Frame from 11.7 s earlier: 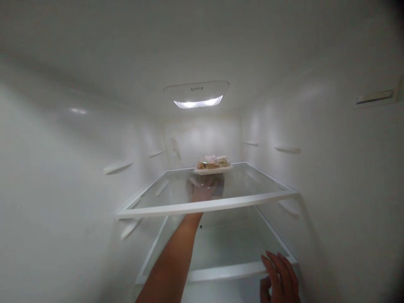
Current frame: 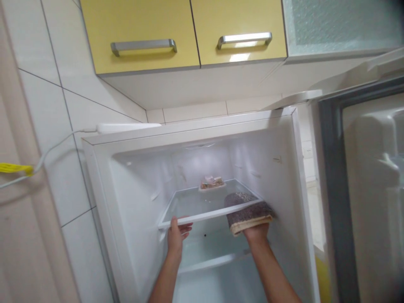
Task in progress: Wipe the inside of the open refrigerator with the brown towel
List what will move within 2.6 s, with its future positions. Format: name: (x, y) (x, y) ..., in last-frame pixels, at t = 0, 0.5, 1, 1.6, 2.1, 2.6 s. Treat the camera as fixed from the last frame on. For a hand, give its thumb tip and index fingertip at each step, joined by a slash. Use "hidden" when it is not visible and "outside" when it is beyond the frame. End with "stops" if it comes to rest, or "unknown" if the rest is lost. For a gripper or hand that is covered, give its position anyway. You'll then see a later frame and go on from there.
brown towel: (248, 214) (214, 204) (184, 216) (253, 218) (196, 211) (189, 217)
right hand: (258, 206)/(238, 197) (201, 196)/(203, 191) (186, 205)/(176, 202) (261, 210)/(241, 205) (204, 202)/(196, 199) (201, 210)/(194, 205)

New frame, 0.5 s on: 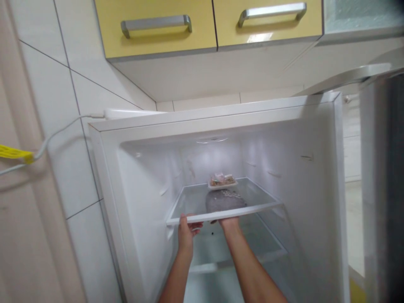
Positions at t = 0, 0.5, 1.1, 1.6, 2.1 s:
brown towel: (225, 203) (194, 214) (272, 222) (207, 210) (199, 215)
right hand: (211, 193)/(213, 189) (196, 202)/(185, 199) (282, 213)/(257, 206) (215, 201)/(206, 196) (212, 209)/(204, 203)

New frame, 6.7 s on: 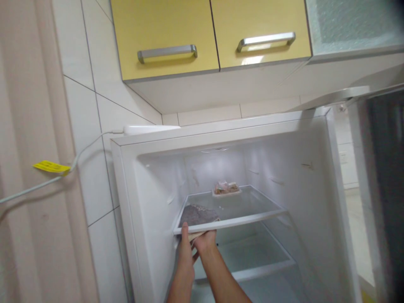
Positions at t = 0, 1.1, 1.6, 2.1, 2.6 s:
brown towel: (199, 219) (278, 206) (262, 210) (260, 200) (254, 199)
right hand: (210, 208)/(200, 202) (262, 224)/(263, 211) (248, 206)/(251, 203) (246, 202)/(248, 199) (240, 202)/(241, 195)

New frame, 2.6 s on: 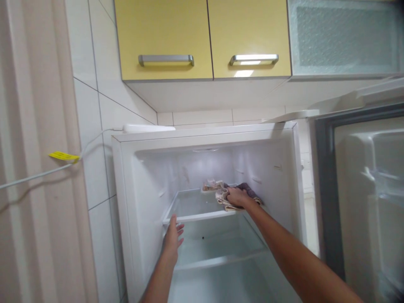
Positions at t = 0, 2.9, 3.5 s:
brown towel: (237, 196) (221, 206) (186, 203)
right hand: (225, 198)/(226, 193) (212, 209)/(213, 202) (174, 203)/(178, 199)

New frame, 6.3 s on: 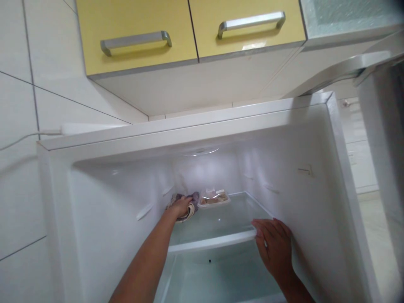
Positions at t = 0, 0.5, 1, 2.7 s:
brown towel: (184, 206) (180, 221) (174, 248) (166, 191)

